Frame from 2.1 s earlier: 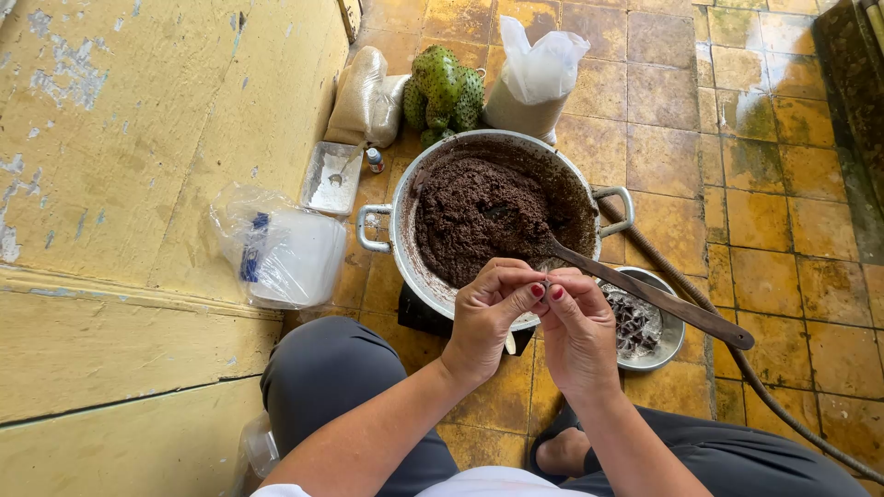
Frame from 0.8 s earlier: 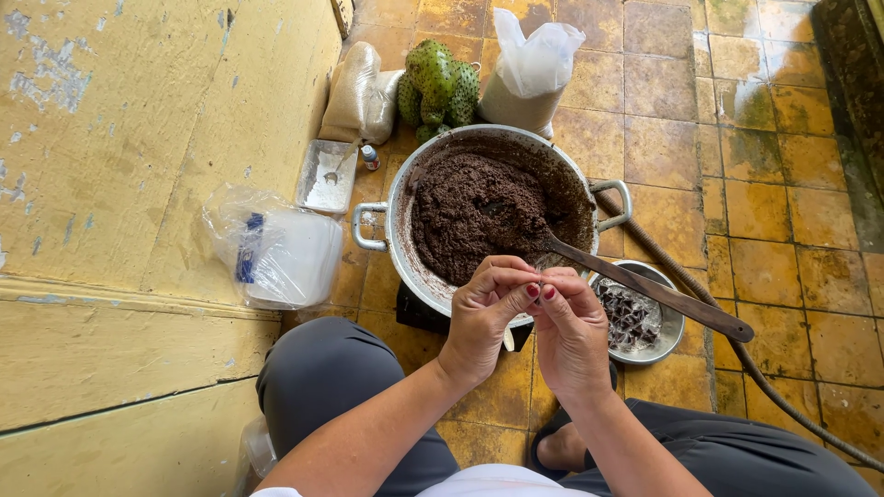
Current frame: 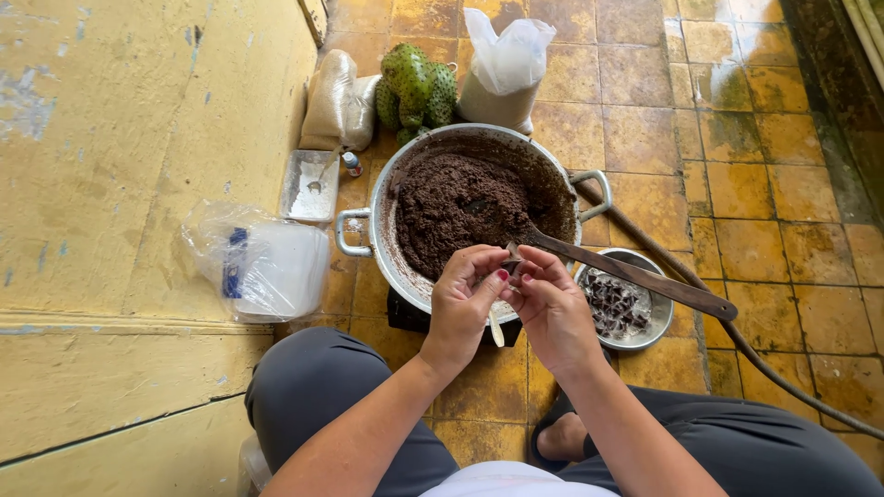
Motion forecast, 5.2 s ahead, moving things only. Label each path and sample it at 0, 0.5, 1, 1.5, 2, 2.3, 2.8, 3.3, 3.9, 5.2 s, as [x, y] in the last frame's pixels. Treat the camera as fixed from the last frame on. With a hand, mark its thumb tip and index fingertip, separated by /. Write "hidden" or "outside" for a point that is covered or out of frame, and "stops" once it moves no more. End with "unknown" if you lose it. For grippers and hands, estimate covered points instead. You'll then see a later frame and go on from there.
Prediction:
small plastic-wrapped brown sweet: [511, 260] [632, 238] [602, 303] hidden hidden hidden hidden hidden hidden hidden
left hand: [506, 271]/[508, 255] [451, 245]/[455, 227] [428, 240]/[419, 214] [434, 233]/[421, 193] [421, 243]/[392, 199] [423, 240]/[398, 201] [430, 239]/[411, 203] [431, 242]/[416, 207] stops
right hand: [528, 279]/[525, 247] [641, 230]/[640, 215] [600, 315]/[602, 294] [565, 324]/[552, 299] [485, 303]/[480, 292] [492, 302]/[491, 297] [483, 323]/[480, 319] [497, 306]/[493, 306] [504, 306]/[499, 295] [500, 305]/[502, 317]

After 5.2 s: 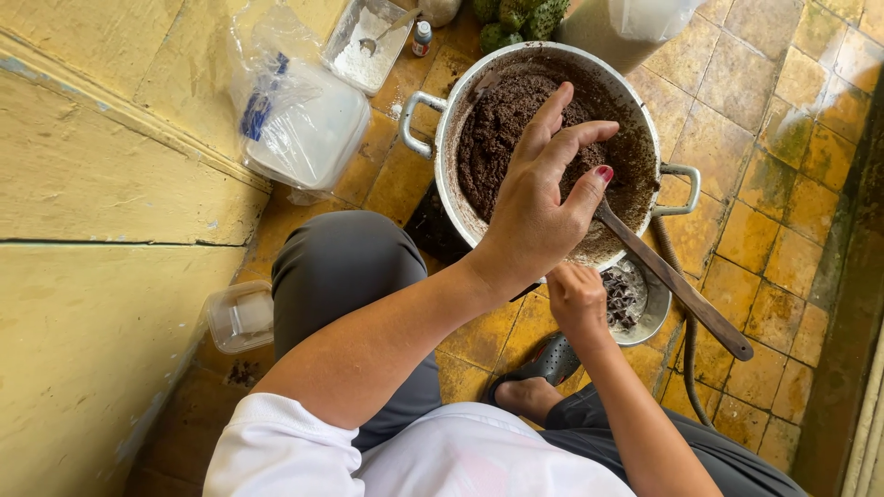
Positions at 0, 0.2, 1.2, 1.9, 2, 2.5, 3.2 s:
metal spoon: hidden hidden [584, 279] [580, 279] [576, 280] [582, 265] [646, 231]
left hand: [602, 179]/[613, 137] [605, 177]/[615, 133] [609, 181]/[619, 136] [610, 182]/[620, 137] [612, 179]/[622, 134] [584, 177]/[580, 172] [226, 295]/[225, 281]
right hand: [552, 268]/[549, 280] [560, 268]/[555, 269] [569, 271]/[570, 258] [568, 270]/[568, 262] [561, 272]/[561, 264] [617, 287]/[612, 279] [693, 261]/[687, 252]

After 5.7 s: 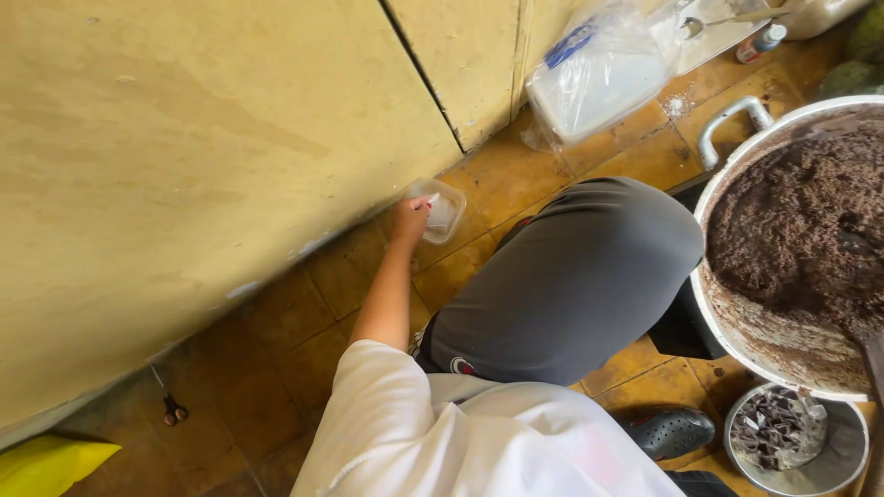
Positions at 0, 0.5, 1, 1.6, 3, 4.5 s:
metal spoon: hidden hidden outside outside outside [791, 397]
small clear plastic wrapper sheet: [435, 210] [431, 189] [726, 145] outside outside [883, 311]
left hand: [427, 208]/[432, 202] [438, 203]/[430, 176] [703, 159]/[723, 133] outside outside [855, 301]/[869, 268]

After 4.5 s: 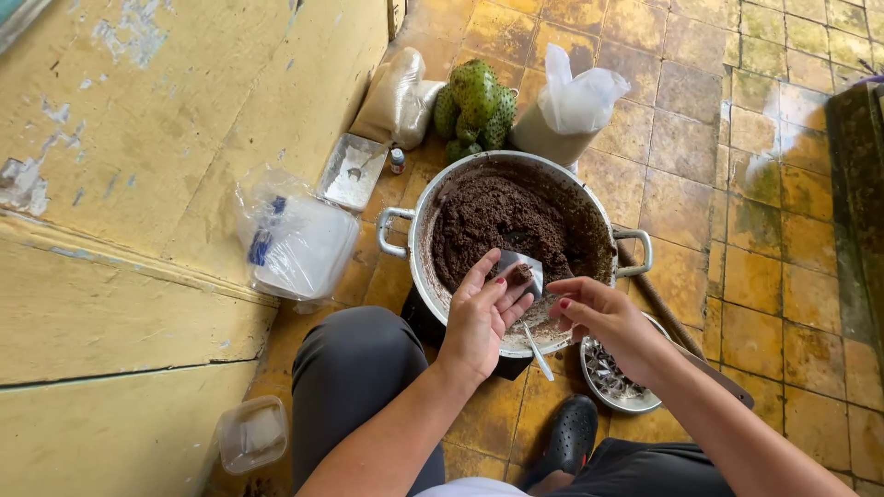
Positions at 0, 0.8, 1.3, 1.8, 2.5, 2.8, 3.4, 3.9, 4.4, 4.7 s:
small clear plastic wrapper sheet: [519, 273] [526, 285] [529, 288] [524, 283] [538, 295] [544, 298] [547, 312] stops
left hand: [499, 284]/[495, 254] [502, 293]/[507, 265] [503, 296]/[510, 268] [499, 295]/[505, 267] [512, 303]/[517, 281] [516, 300]/[524, 285] [525, 303]/[533, 300] [554, 330]/[554, 299] [551, 318]/[554, 298] [546, 312]/[550, 296]
right hand: [565, 308]/[549, 286] outside unknown

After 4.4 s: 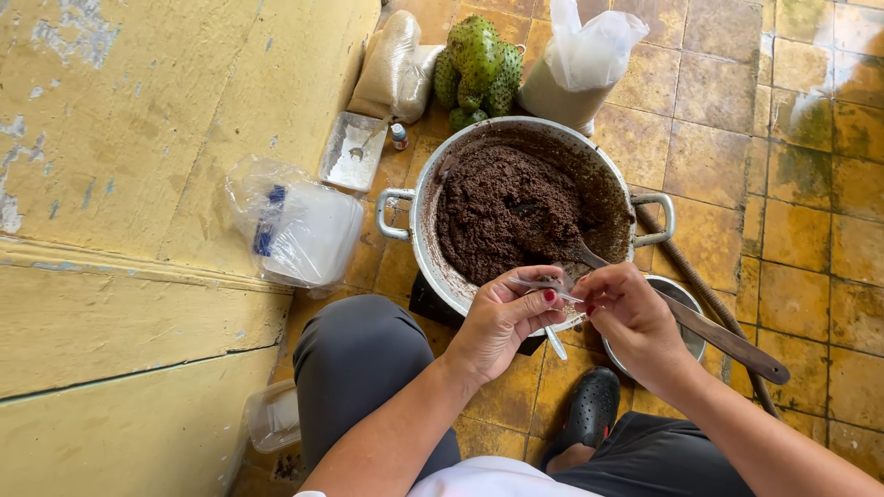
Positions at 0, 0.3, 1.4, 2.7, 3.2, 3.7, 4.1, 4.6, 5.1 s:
small clear plastic wrapper sheet: [552, 290] [553, 285] [569, 304] [559, 305] [562, 303] [550, 283] [550, 277] [463, 212] [476, 243]
left hand: [552, 294]/[556, 272] [546, 288]/[551, 270] [562, 311]/[569, 288] [546, 290]/[554, 286] [547, 292]/[551, 288] [539, 283]/[542, 272] [538, 275]/[542, 267] [446, 219]/[450, 208] [463, 246]/[468, 237]
right hand: [590, 311]/[581, 285] [579, 300]/[575, 290] [585, 294]/[543, 269] [574, 295]/[574, 297] [575, 286]/[573, 284] [559, 301]/[557, 274] [561, 285]/[558, 263] [479, 219]/[476, 206] [491, 246]/[489, 236]

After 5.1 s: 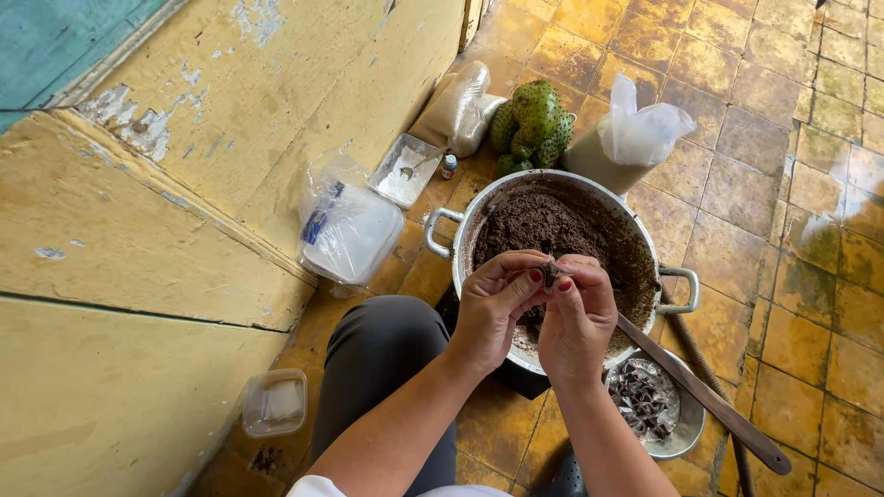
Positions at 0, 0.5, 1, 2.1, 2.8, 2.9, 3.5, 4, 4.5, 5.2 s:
left hand: [538, 273]/[544, 265] [545, 283]/[548, 275] [542, 277]/[546, 261] [548, 284]/[548, 270] [548, 286]/[550, 273] [549, 287]/[549, 274] [551, 287]/[550, 277] [554, 287]/[553, 275] [554, 287]/[552, 278] [537, 272]/[540, 266]
right hand: [565, 277]/[562, 269] [567, 286]/[568, 277] [584, 270]/[564, 255] [565, 281]/[564, 276] [564, 282]/[559, 278] [565, 282]/[559, 277] [566, 284]/[559, 281] [569, 282]/[561, 280] [569, 281]/[560, 279] [574, 277]/[555, 267]

